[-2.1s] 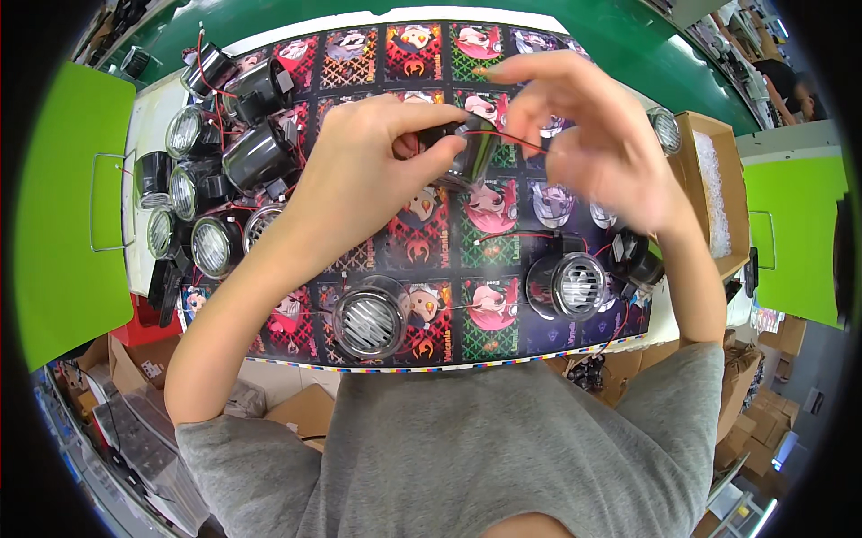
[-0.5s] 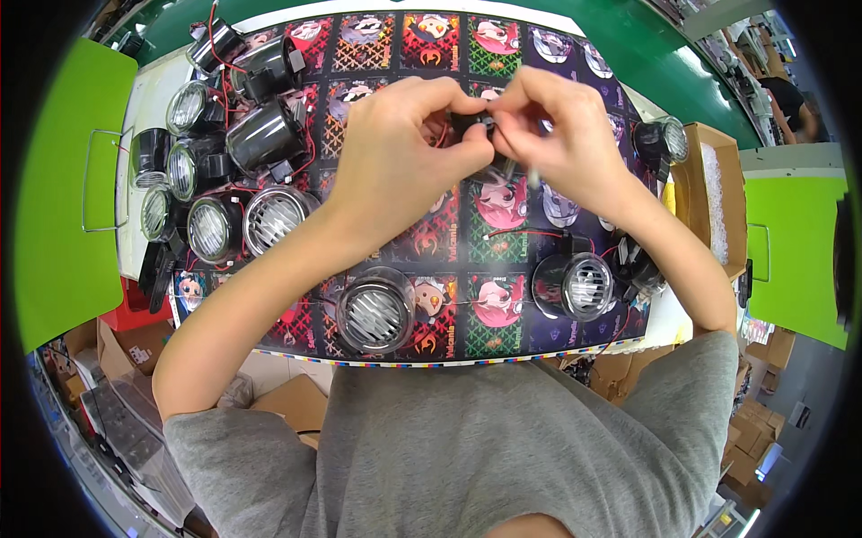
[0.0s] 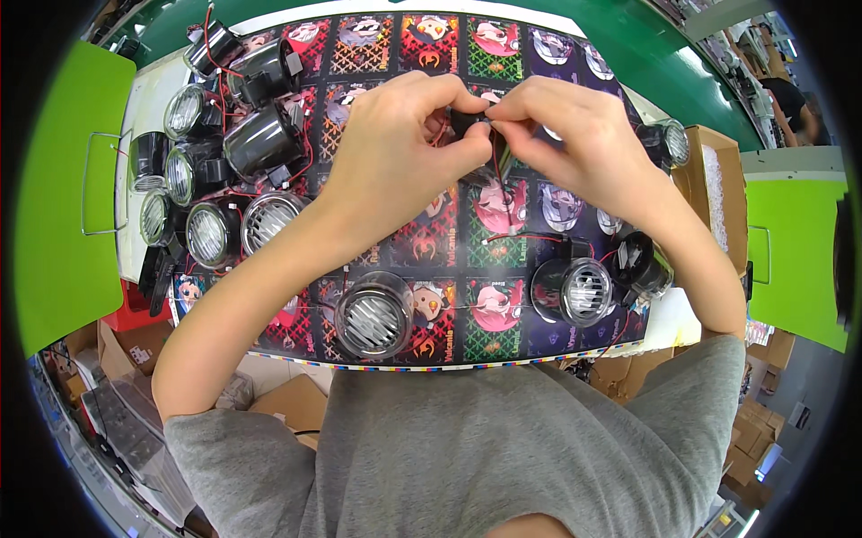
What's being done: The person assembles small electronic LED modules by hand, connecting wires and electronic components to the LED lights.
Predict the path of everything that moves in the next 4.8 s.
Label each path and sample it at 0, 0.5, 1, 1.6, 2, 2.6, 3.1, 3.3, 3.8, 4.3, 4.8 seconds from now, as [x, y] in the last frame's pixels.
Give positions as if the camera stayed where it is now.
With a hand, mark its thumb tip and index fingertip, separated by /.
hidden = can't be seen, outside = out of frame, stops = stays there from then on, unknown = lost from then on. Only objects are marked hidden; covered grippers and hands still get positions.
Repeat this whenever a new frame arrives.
black cylindrical LED module with red wire: [480, 145] [483, 148] [474, 150] [397, 39] hidden hidden hidden hidden hidden hidden hidden
black cylindrical LED module with red wire: [373, 316] [373, 316] [373, 316] [373, 316] [373, 316] [460, 195] [463, 196] [465, 196] [477, 170] [469, 170] [460, 170]
left hand: [483, 133]/[469, 112] [486, 133]/[465, 115] [465, 122]/[457, 110] [373, 3]/[351, 6] [362, 356]/[423, 249] [485, 253]/[487, 221] [515, 160]/[528, 141] [517, 155]/[531, 107] [518, 140]/[512, 130] [521, 138]/[515, 131] [529, 136]/[518, 91]
right hand: [510, 133]/[509, 114] [497, 129]/[512, 120] [487, 140]/[496, 125] [581, 99]/[569, 55] [693, 153]/[693, 138] [698, 231]/[693, 221] [723, 217]/[725, 214] [711, 197]/[709, 181] [565, 124]/[551, 95] [552, 133]/[540, 87] [547, 126]/[544, 111]

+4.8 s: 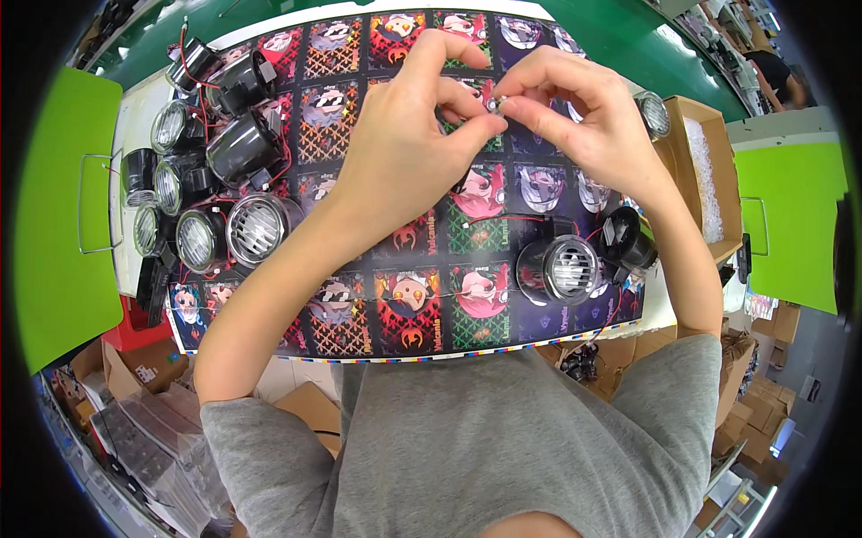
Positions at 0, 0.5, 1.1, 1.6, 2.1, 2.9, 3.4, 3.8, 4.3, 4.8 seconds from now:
black cylindrical LED module with red wire: [428, 158] [414, 158] [434, 159] [472, 152] [472, 163] [483, 176] [483, 178] [481, 178] [490, 181] [492, 180]
left hand: [495, 118]/[481, 75] [448, 142]/[437, 130] [462, 191]/[469, 105] [504, 174]/[461, 119] [486, 149]/[463, 101] [461, 132]/[462, 116] [479, 137]/[468, 120] [477, 132]/[468, 126] stops
right hand: [512, 106]/[508, 92] [499, 38]/[497, 8] [519, 43]/[514, 40] [510, 121]/[498, 84] [489, 118]/[485, 109] [488, 132]/[484, 123] [491, 142]/[492, 122] [489, 140]/[490, 124] [490, 140]/[494, 127] [486, 133]/[502, 121]

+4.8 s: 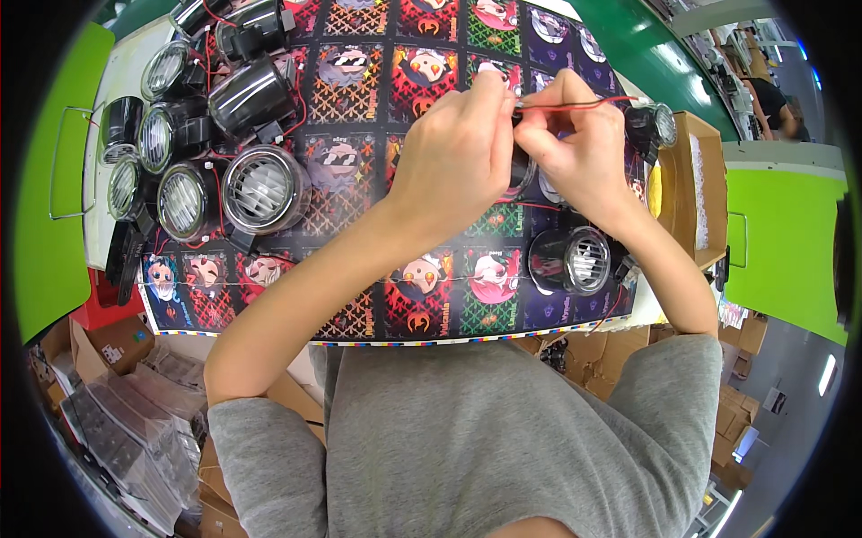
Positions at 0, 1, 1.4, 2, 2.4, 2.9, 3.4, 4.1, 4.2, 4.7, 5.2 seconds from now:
black cylindrical LED module with red wire: [516, 164] [513, 168] [514, 173] [469, 144] [459, 169] [491, 145] hidden hidden hidden [515, 161] [528, 147]
left hand: [509, 111]/[496, 107] [518, 119]/[505, 116] [515, 126]/[510, 119] [511, 142]/[496, 113] [440, 182]/[465, 138] [472, 222]/[506, 162] [605, 154]/[615, 144] [593, 147]/[604, 138] [590, 146]/[603, 133] [565, 141]/[574, 131] [554, 128]/[555, 100]
right hand: [516, 116]/[534, 107] [528, 138]/[526, 121] [526, 138]/[535, 112] [697, 134]/[700, 126] [675, 202]/[676, 199] [700, 174]/[695, 162] [633, 173]/[672, 129] [606, 168]/[635, 130] [614, 162]/[634, 134] [626, 94]/[625, 81] [608, 118]/[609, 77]

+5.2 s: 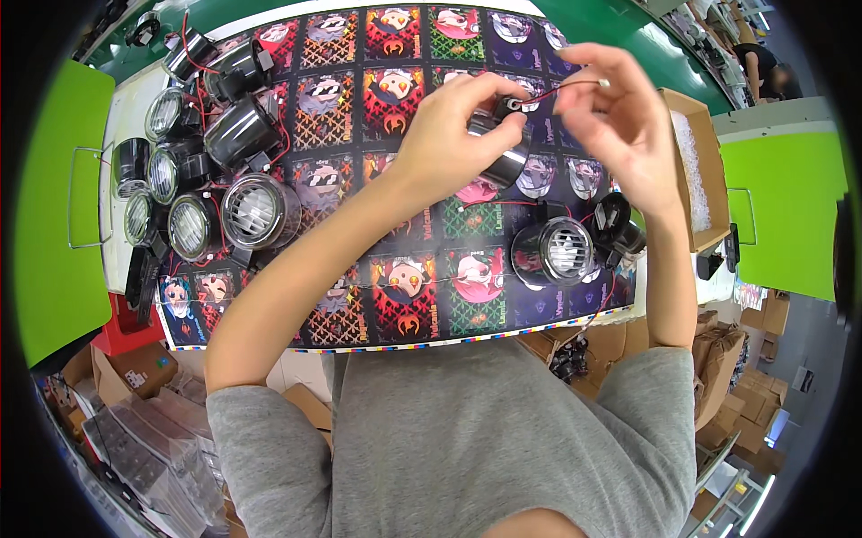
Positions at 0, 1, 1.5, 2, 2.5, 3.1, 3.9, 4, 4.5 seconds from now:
black cylindrical LED module with red wire: [498, 148] [520, 166] [528, 167] [533, 169] [528, 169] [516, 146] [522, 162] [524, 164] [533, 172]
left hand: [520, 125]/[520, 98] [524, 128]/[521, 97] [537, 148]/[518, 96] [571, 198]/[521, 70] [558, 223]/[532, 78] [541, 172]/[504, 72] [552, 191]/[517, 117] [550, 196]/[521, 119] [546, 199]/[527, 130]
right hand: [562, 104]/[557, 64] [527, 124]/[530, 111] [523, 128]/[524, 121] [526, 151]/[525, 122] [537, 155]/[523, 128] [561, 151]/[549, 103] [540, 142]/[541, 121] [539, 142]/[541, 128] [541, 143]/[533, 124]

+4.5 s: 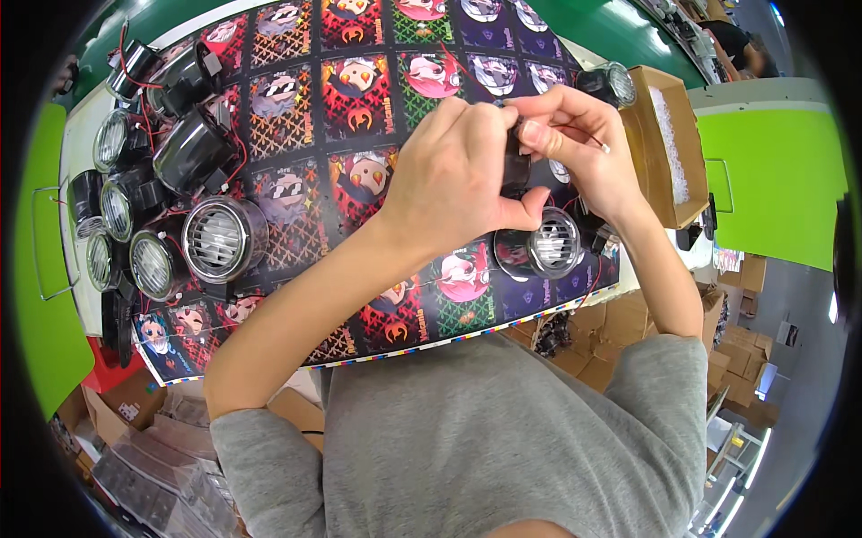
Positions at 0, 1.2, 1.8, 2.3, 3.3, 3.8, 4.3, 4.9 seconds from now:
black cylindrical LED module with red wire: [185, 79] [203, 62] [301, 69] [275, 86] [321, 54] [325, 62] [315, 46] [354, 69]
left hand: [527, 188]/[506, 119] [221, 87]/[213, 34] [223, 102]/[220, 86] [248, 74]/[256, 61] outside outside outside [364, 61]/[350, 37]
right hand: [521, 131]/[510, 111] [660, 187]/[664, 185] [678, 165]/[678, 162] [663, 108]/[659, 99] outside outside outside [416, 4]/outside

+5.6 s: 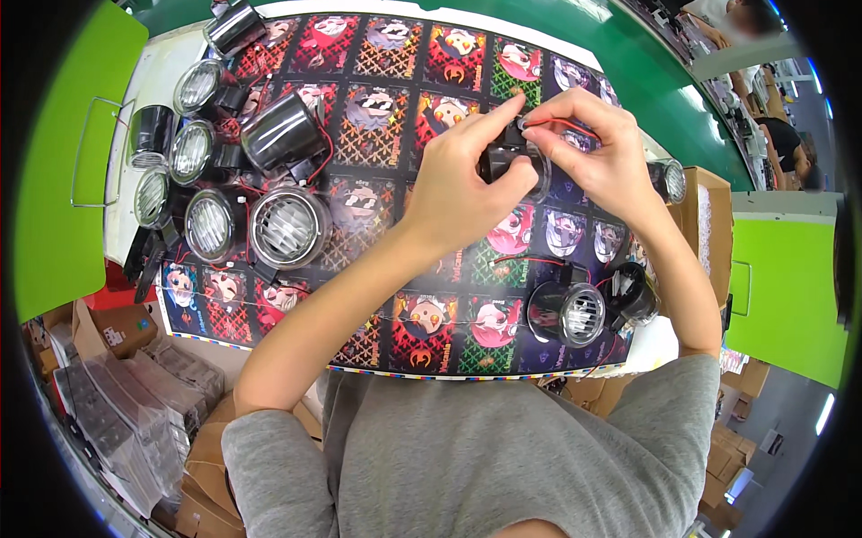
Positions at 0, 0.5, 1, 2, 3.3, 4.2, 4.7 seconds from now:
black cylindrical LED module with red wire: [519, 169] [518, 180] [522, 180] [530, 184] [523, 179] [533, 186] [538, 178]
left hand: [521, 153]/[518, 104] [515, 137]/[522, 112] [514, 148]/[517, 107] [522, 160]/[529, 110] [521, 153]/[535, 127] [529, 163]/[541, 128] [527, 165]/[539, 134]
right hand: [534, 138]/[536, 120] [530, 146]/[534, 128] [533, 158]/[528, 137] [539, 164]/[546, 147] [529, 153]/[557, 150] [556, 172]/[567, 159] [544, 168]/[571, 159]

